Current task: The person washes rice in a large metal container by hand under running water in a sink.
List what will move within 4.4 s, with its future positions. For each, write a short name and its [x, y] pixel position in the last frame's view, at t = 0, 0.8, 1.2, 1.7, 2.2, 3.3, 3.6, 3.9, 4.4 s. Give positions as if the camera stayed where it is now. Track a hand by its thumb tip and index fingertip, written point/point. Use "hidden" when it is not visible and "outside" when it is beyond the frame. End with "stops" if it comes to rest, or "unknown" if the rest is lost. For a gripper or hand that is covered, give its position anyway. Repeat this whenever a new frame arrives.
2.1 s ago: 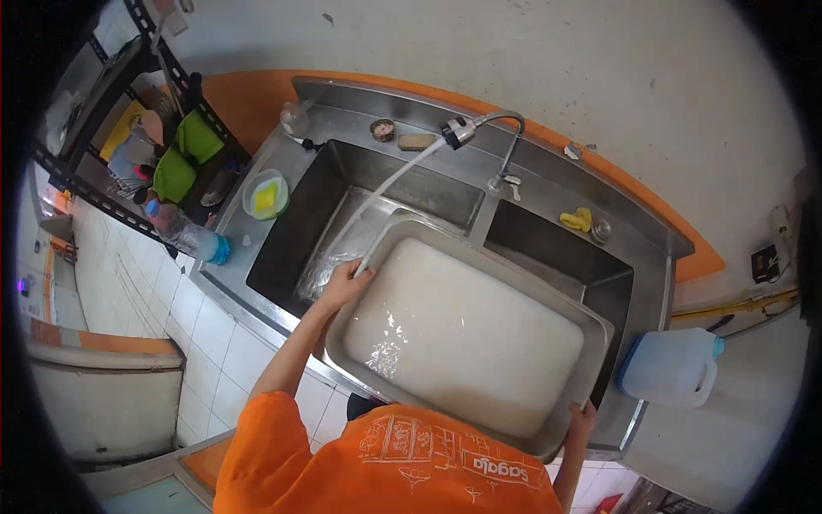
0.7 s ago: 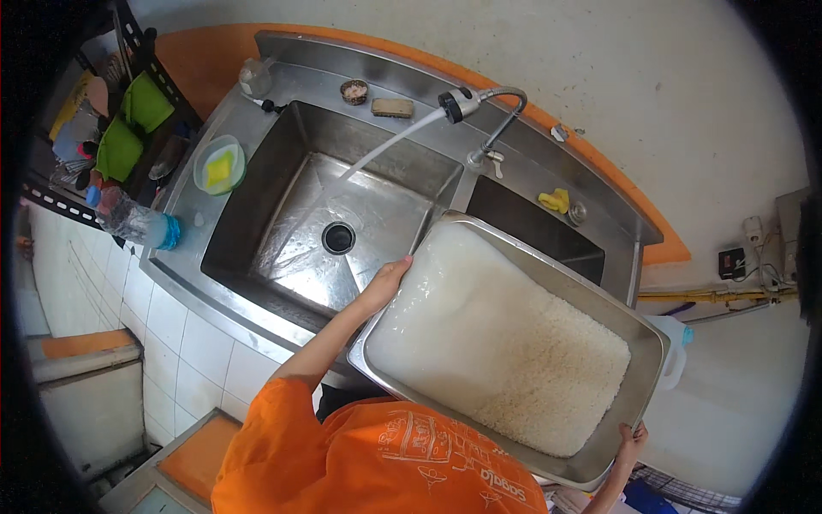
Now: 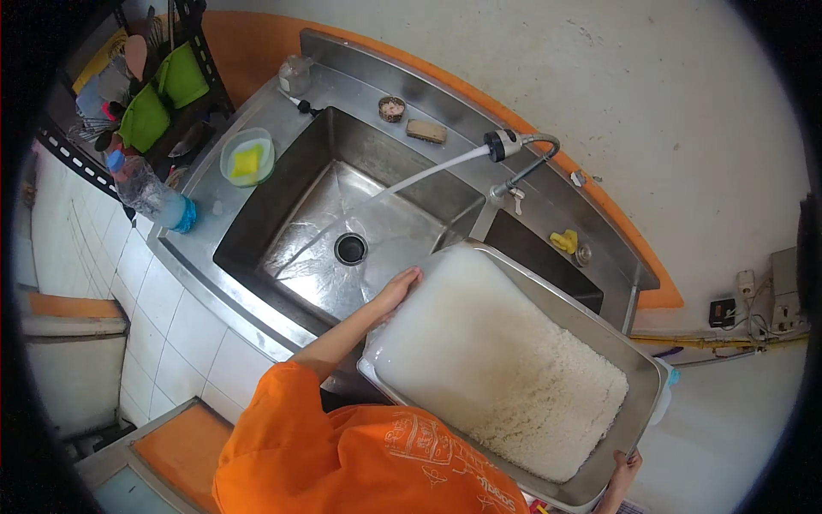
white rice: [529, 385] [528, 384] [526, 384] [528, 385] [529, 387] [524, 385] [519, 382] [517, 378] [511, 373]
left hand: [419, 272]/[431, 277] [424, 257]/[442, 266] [451, 233]/[470, 236] [472, 242]/[482, 241] [471, 240]/[482, 239] [475, 242]/[487, 243] stops
right hand: [617, 454]/[623, 445] [625, 459]/[635, 446] [628, 458]/[634, 446] [637, 451]/[638, 451] [644, 451]/[644, 448] [634, 452]/[633, 456] [629, 452]/[628, 456] [625, 455]/[625, 456] [621, 453]/[619, 456]

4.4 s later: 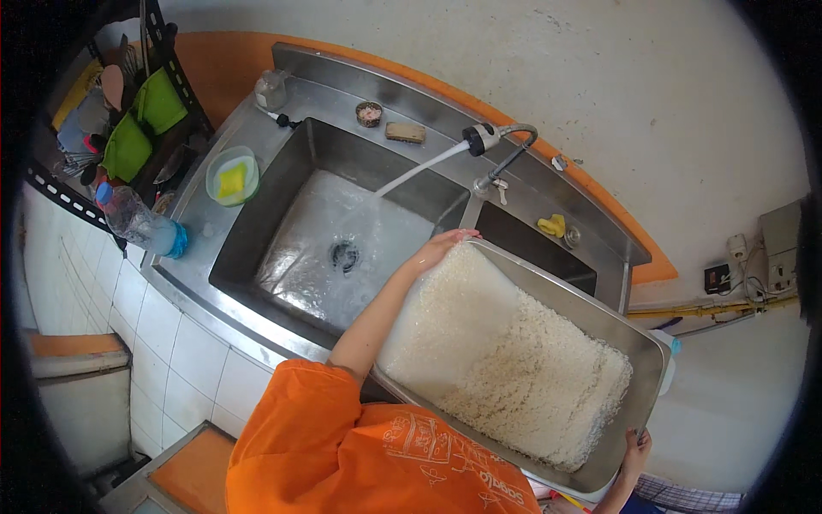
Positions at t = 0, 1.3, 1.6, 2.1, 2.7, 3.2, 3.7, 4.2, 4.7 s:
large rectangular metal pan: [520, 362] [466, 347] [457, 345] [463, 347] [462, 352] [482, 361] [479, 357] [470, 372] [462, 362]
gooseneck faucet with spray head: [514, 128] [514, 128] [514, 128] [527, 132] [572, 188] stops
white rice: [511, 361] [459, 345] [450, 342] [456, 346] [456, 350] [476, 360] [472, 354] [463, 371] [455, 364]
left hand: [465, 234]/[478, 233] [410, 181]/[415, 183] [370, 190]/[376, 193] [524, 140]/[496, 131] [508, 260]/[497, 268] [483, 268]/[487, 264] [405, 246]/[394, 243] [381, 280]/[369, 257] [431, 303]/[408, 271]
right hand: [631, 427]/[629, 430] [550, 421]/[548, 416] [544, 418]/[543, 415] [544, 419]/[543, 414] [542, 419]/[540, 415] [544, 419]/[543, 414] [545, 414]/[543, 411] [543, 400]/[540, 396] [544, 401]/[540, 397]

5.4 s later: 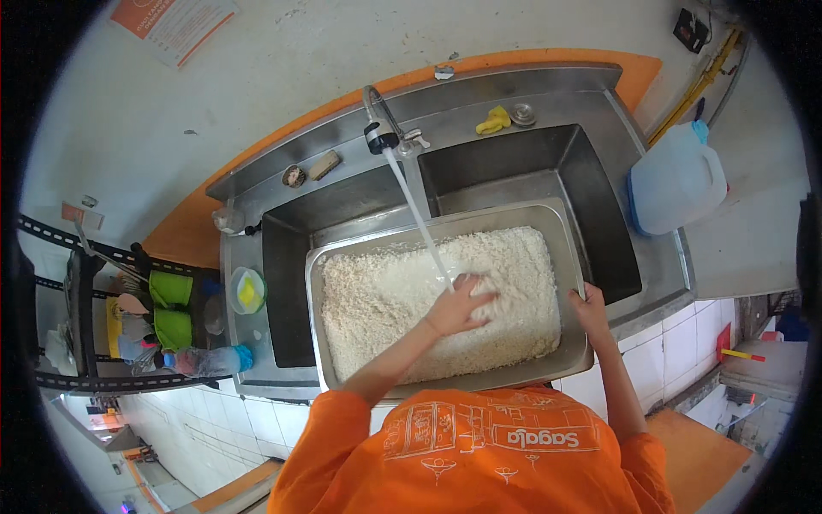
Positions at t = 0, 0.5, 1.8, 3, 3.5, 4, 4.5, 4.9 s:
large rectangular metal pan: [450, 301] [448, 301] [448, 299] [436, 308] [440, 306] [425, 309] stops
white rice: [442, 307] [442, 309] [442, 309] [428, 314] [433, 310] [433, 312] [458, 305] [461, 304]
left hand: [484, 309]/[486, 283] [471, 242]/[477, 247] [453, 259]/[462, 264] [317, 269]/[304, 254] [314, 254]/[318, 244] [319, 250]/[323, 244] stops
right hand: [570, 292]/[567, 290] [567, 291]/[564, 288] [565, 291]/[563, 286] [509, 251]/[515, 232] [413, 327]/[415, 320] [439, 293]/[436, 275] [472, 281]/[473, 260] [497, 308]/[500, 287]

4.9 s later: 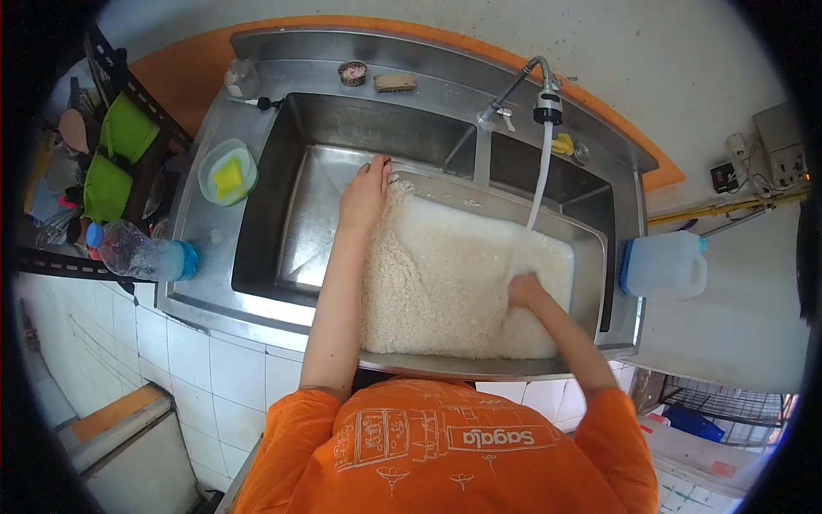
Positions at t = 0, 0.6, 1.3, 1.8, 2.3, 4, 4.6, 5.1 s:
left hand: [389, 165]/[386, 160] [388, 166]/[385, 161] [382, 160]/[387, 157] [374, 154]/[384, 156] [384, 162]/[380, 161] stops
right hand: [498, 299]/[502, 281] [476, 288]/[486, 263] [483, 217]/[490, 224] [371, 250]/[377, 246] [502, 302]/[502, 292] [477, 313]/[476, 290] [451, 220]/[452, 222] [361, 299]/[366, 296]

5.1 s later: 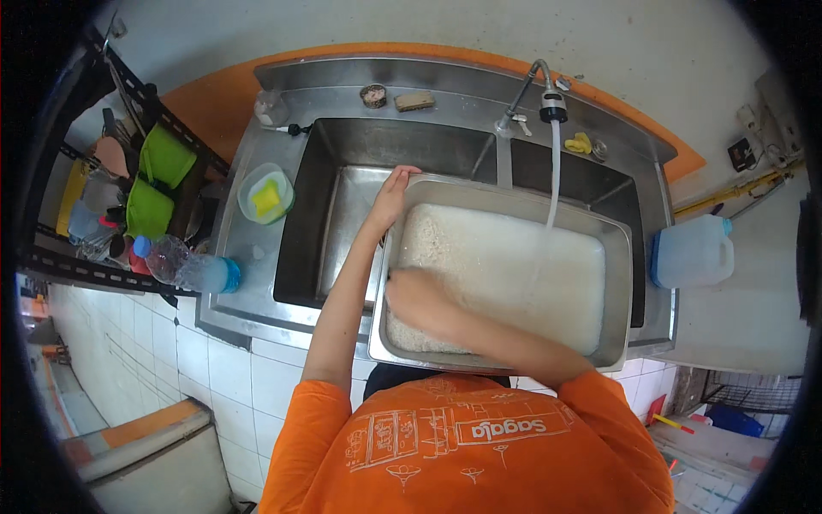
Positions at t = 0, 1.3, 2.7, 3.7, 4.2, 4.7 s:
left hand: [406, 170]/[418, 173] [404, 167]/[399, 174] [410, 163]/[406, 169] stops
right hand: [395, 302]/[400, 299] [516, 333]/[500, 316] [514, 315]/[512, 300] [469, 272]/[464, 250] [505, 300]/[504, 285] [487, 308]/[491, 300]

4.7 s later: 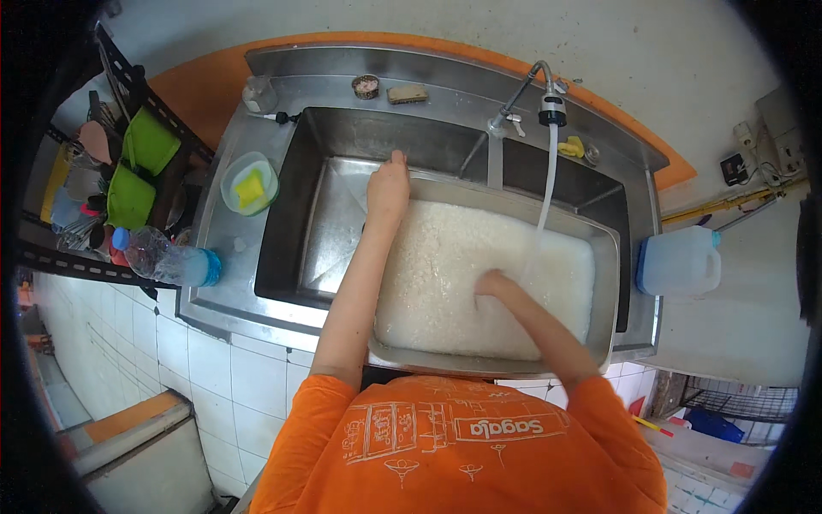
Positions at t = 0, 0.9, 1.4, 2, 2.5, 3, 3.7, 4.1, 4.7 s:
right hand: [470, 308]/[474, 300] [432, 303]/[434, 290] [430, 274]/[424, 250] [458, 300]/[465, 284] [516, 292]/[515, 268] [541, 291]/[518, 308] [442, 315]/[433, 290] [488, 289]/[495, 271] [492, 294]/[502, 279]

